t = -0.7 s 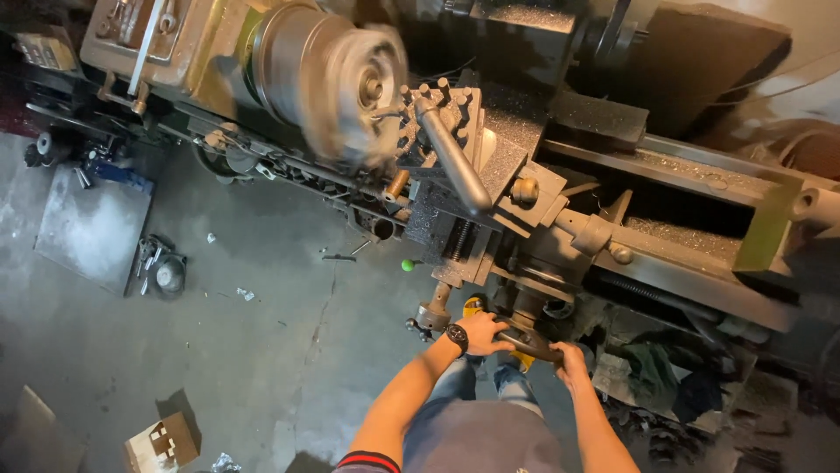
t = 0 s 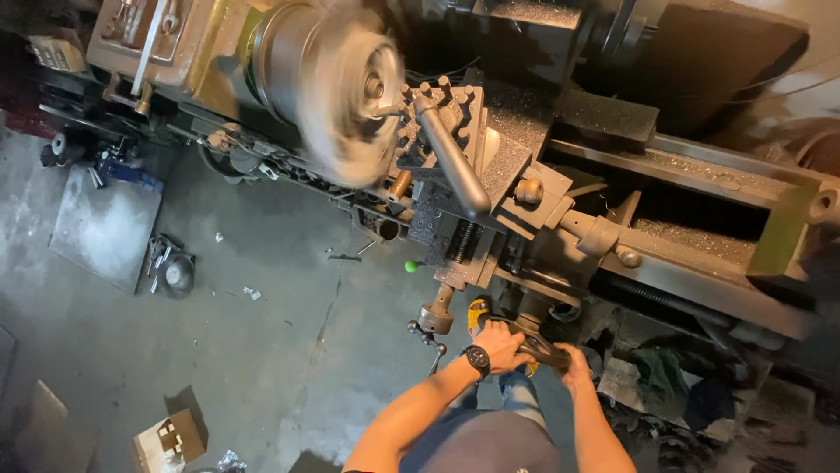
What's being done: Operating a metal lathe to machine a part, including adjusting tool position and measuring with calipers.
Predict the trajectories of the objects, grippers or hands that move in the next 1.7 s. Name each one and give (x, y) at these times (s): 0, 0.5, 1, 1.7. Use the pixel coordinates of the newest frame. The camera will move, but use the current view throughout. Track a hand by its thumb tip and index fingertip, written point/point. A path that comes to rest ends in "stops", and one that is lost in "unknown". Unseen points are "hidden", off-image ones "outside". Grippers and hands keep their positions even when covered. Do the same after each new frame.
left hand: (533, 360)/(514, 342) (546, 364)/(525, 345) (547, 360)/(528, 347) (565, 363)/(559, 353)
right hand: (550, 340)/(557, 345) (538, 363)/(537, 356) (488, 351)/(485, 351) (463, 356)/(463, 353)

